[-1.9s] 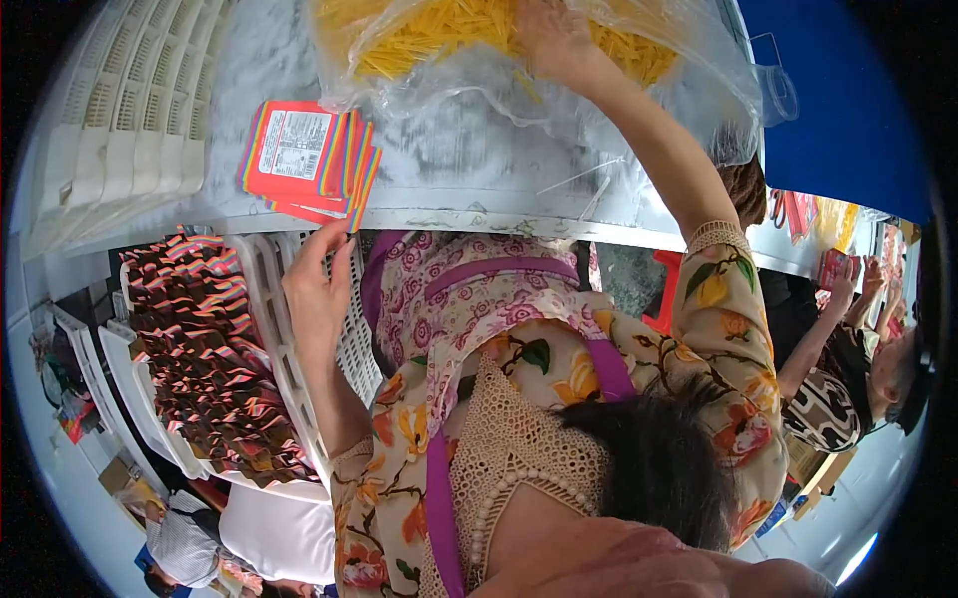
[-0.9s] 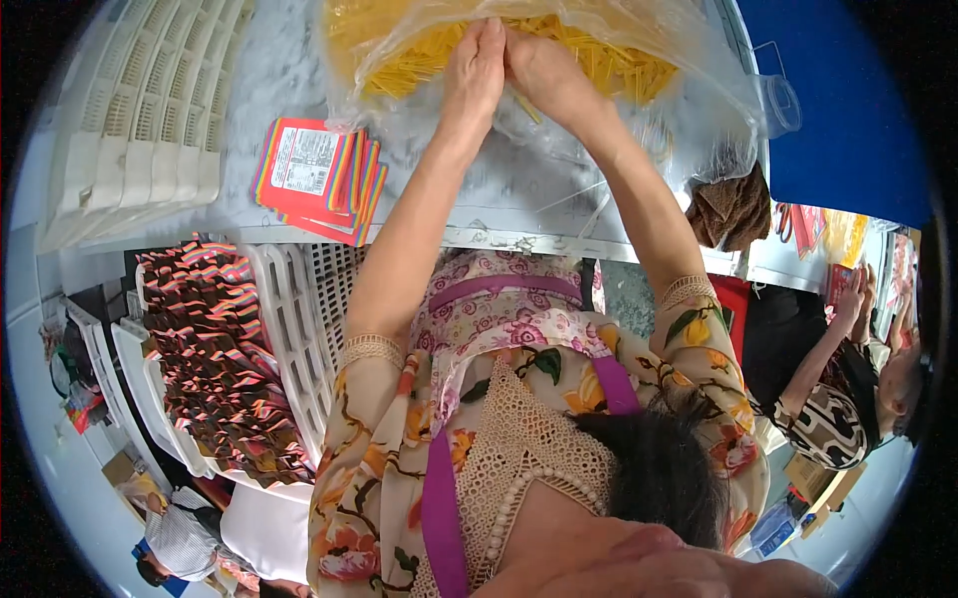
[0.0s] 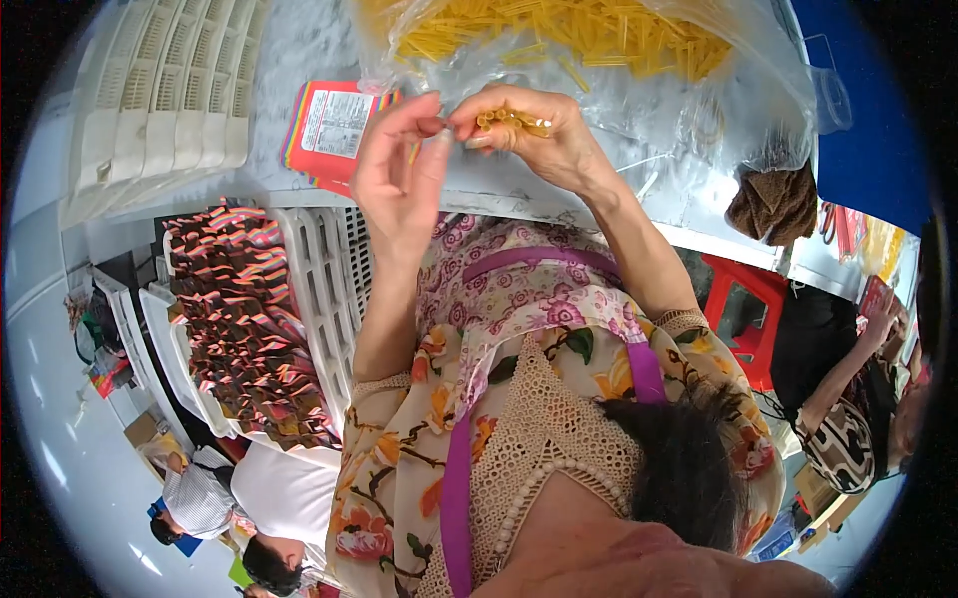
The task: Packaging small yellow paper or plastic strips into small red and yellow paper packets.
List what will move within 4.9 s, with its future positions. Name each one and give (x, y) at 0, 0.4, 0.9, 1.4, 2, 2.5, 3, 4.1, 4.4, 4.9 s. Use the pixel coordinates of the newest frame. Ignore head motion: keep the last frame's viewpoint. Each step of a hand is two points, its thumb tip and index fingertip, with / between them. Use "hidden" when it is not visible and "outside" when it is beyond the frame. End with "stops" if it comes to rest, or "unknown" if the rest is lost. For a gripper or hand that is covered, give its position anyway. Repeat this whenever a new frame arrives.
red rainbow-edged packet: (332, 126) (332, 126) (332, 126) (332, 126) (332, 126) (332, 126) (327, 121) (327, 119) (326, 107) (338, 112)
bundle of yellow strips: (512, 121) (504, 132) (505, 135) (501, 137) (486, 140) (489, 126) (493, 106) (377, 126) (382, 123) (399, 125)
left hand: (442, 136)/(426, 98) (478, 146)/(481, 111) (475, 148)/(479, 129) (488, 151)/(500, 119) (485, 147)/(487, 123) (439, 144)/(461, 122) (377, 144)/(364, 120) (346, 132)/(344, 131) (356, 134)/(355, 130) (373, 133)/(370, 128)
right hand: (474, 144)/(453, 121) (473, 154)/(452, 129) (473, 157)/(451, 130) (468, 155)/(450, 131) (463, 150)/(446, 131) (454, 138)/(446, 121) (465, 126)/(456, 117) (378, 152)/(391, 148) (378, 158)/(393, 157) (398, 158)/(408, 155)

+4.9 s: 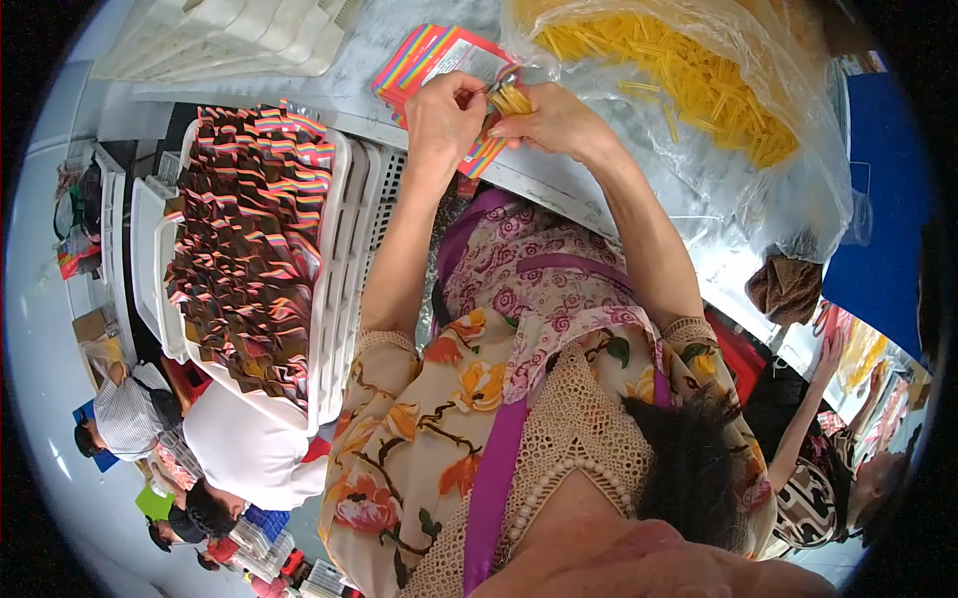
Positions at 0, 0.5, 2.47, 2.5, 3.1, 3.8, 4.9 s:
left hand: (478, 97)/(476, 91) (492, 102)/(494, 93) (167, 291)/(164, 293) (169, 271)/(165, 270) (364, 180)/(371, 163) (635, 37)/(642, 44) (599, 40)/(642, 52)
right hand: (495, 130)/(504, 131) (495, 129)/(500, 120) (701, 122)/(709, 111) (699, 112)/(710, 108) (661, 75)/(681, 79) (643, 84)/(638, 67) (635, 64)/(638, 50)

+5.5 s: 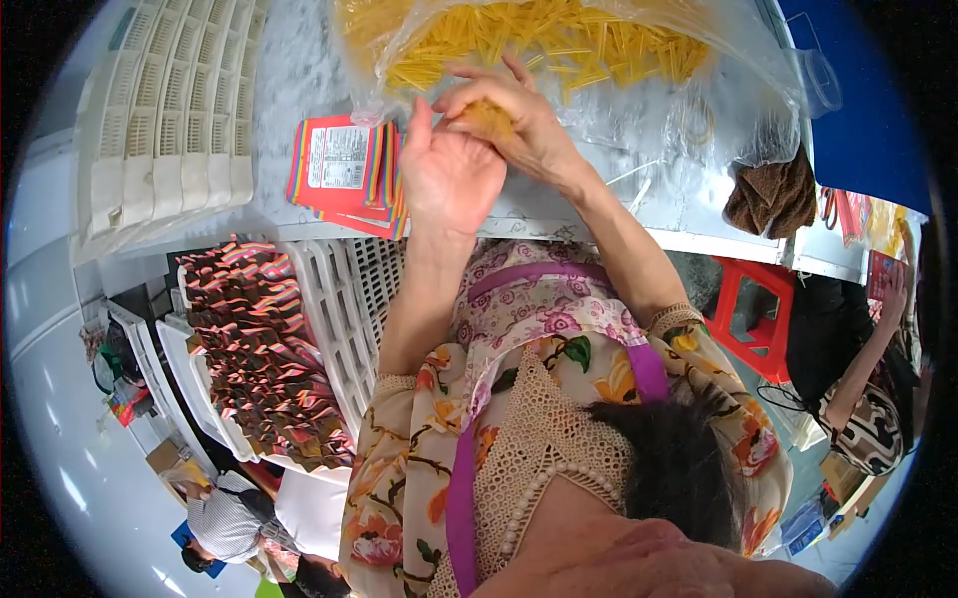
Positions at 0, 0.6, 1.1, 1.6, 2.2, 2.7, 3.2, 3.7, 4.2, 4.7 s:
bundle of yellow strips: (485, 120) (490, 146) (492, 157) (492, 157) (593, 95) (577, 68) (559, 40) (384, 159) (392, 158) (396, 154)
left hand: (414, 102)/(461, 83) (473, 167)/(471, 132) (469, 163)/(470, 151) (493, 173)/(489, 139) (372, 180)/(351, 161) (350, 175)/(345, 172) (334, 163)/(339, 168) (356, 163)/(354, 162) (358, 162)/(355, 157) (360, 155)/(357, 152)
right hand: (454, 127)/(452, 111) (466, 159)/(448, 147) (466, 167)/(453, 155) (471, 165)/(451, 149) (589, 93)/(575, 75) (534, 75)/(532, 62) (559, 50)/(557, 19) (397, 171)/(397, 149) (400, 190)/(406, 170) (408, 177)/(420, 155)

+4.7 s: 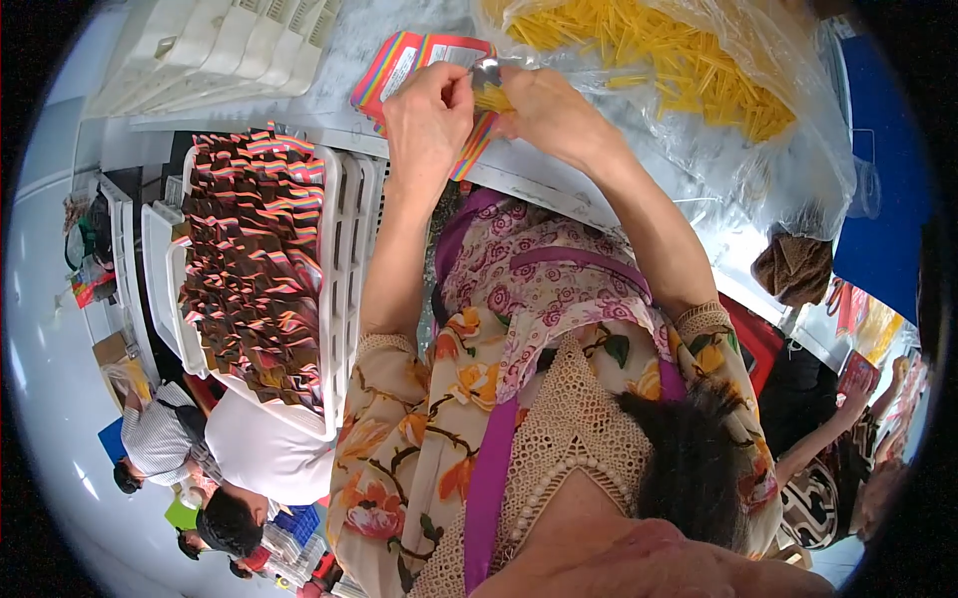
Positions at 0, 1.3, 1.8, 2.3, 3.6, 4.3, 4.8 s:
red rainbow-edged packet: (446, 66) (459, 95) (389, 147) (372, 201) (389, 220) (245, 417) hidden
bundle of yellow strips: (491, 97) hidden (433, 122) (426, 160) (447, 182) hidden hidden
left hand: (461, 81)/(458, 77) (467, 83)/(470, 77) (414, 119)/(414, 114) (387, 155)/(386, 150) (411, 163)/(407, 162) (237, 428)/(235, 426) (271, 400)/(264, 416)
right hand: (495, 123)/(513, 107) (474, 72)/outside (527, 65)/(528, 5) (504, 99)/(490, 84) (512, 115)/(498, 102) (611, 92)/(596, 81) (717, 123)/(716, 106)

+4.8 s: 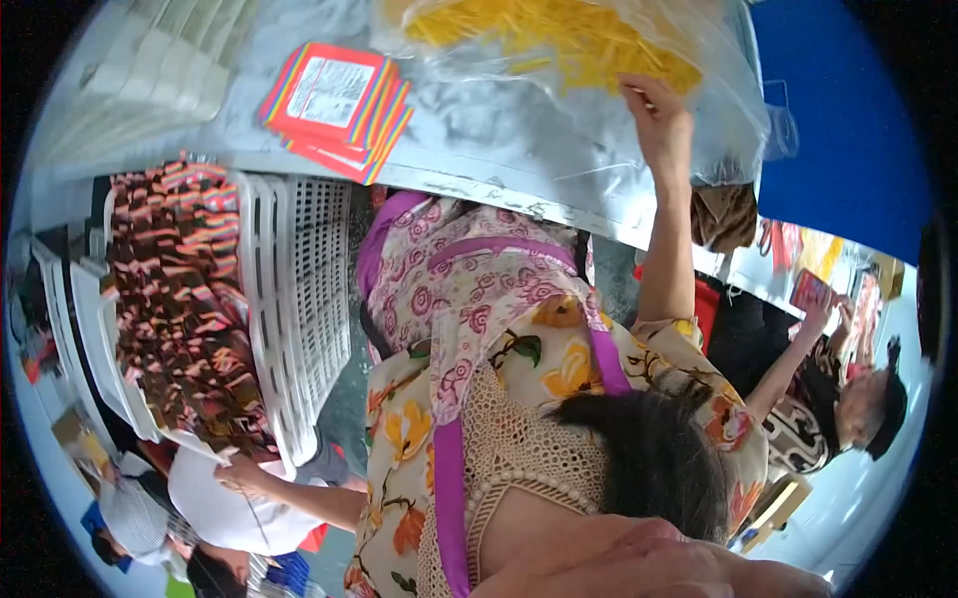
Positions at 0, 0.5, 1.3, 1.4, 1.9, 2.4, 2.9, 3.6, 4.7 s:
bundle of yellow strips: hidden hidden hidden hidden hidden hidden (507, 73) hidden (560, 77)
left hand: (225, 458)/(223, 477) (259, 254)/(250, 240) (291, 231)/(291, 217) (295, 232)/(295, 218) (312, 230)/(311, 217) (458, 103)/(466, 92) (468, 83)/(474, 75) (534, 28)/(514, 22) (472, 64)/(482, 56)
right hand: (620, 88)/(617, 72) (561, 53)/(572, 47) (560, 36)/(557, 21) (547, 38)/(538, 18) (527, 43)/(528, 31) (547, 43)/(545, 24) (531, 80)/(525, 67) (504, 80)/(506, 64) (569, 83)/(567, 67)

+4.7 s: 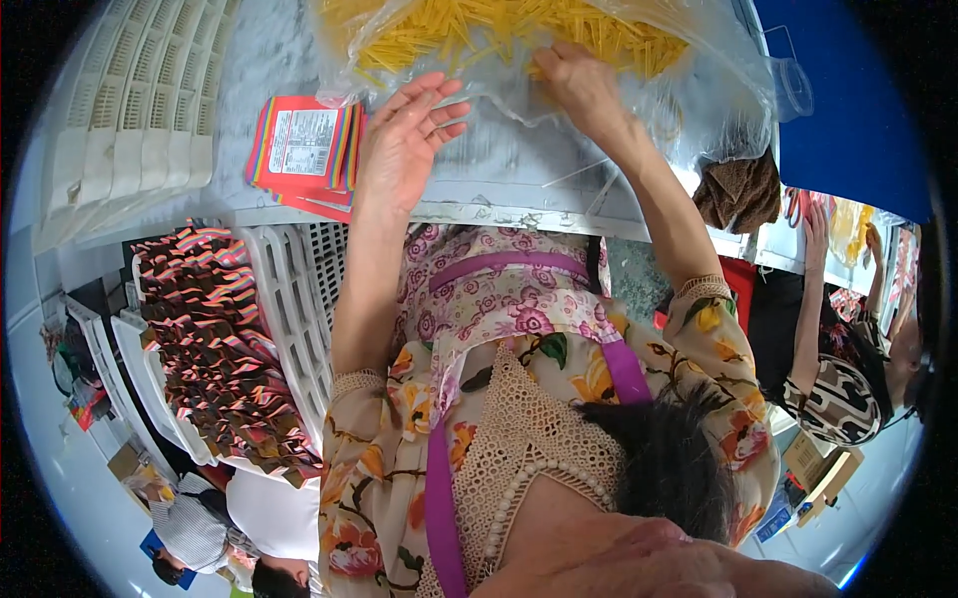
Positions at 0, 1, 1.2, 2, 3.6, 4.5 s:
bundle of yellow strips: (539, 70) (489, 129) (477, 138) (469, 143) (617, 87) (342, 133)
left hand: (422, 92)/(436, 76) (429, 145)/(420, 116) (453, 157)/(446, 125) (454, 160)/(453, 127) (335, 164)/(324, 152) (318, 141)/(319, 144)
right hand: (550, 75)/(543, 58) (459, 145)/(449, 135) (452, 158)/(438, 142) (447, 162)/(432, 144) (587, 89)/(582, 84) (335, 149)/(345, 138)

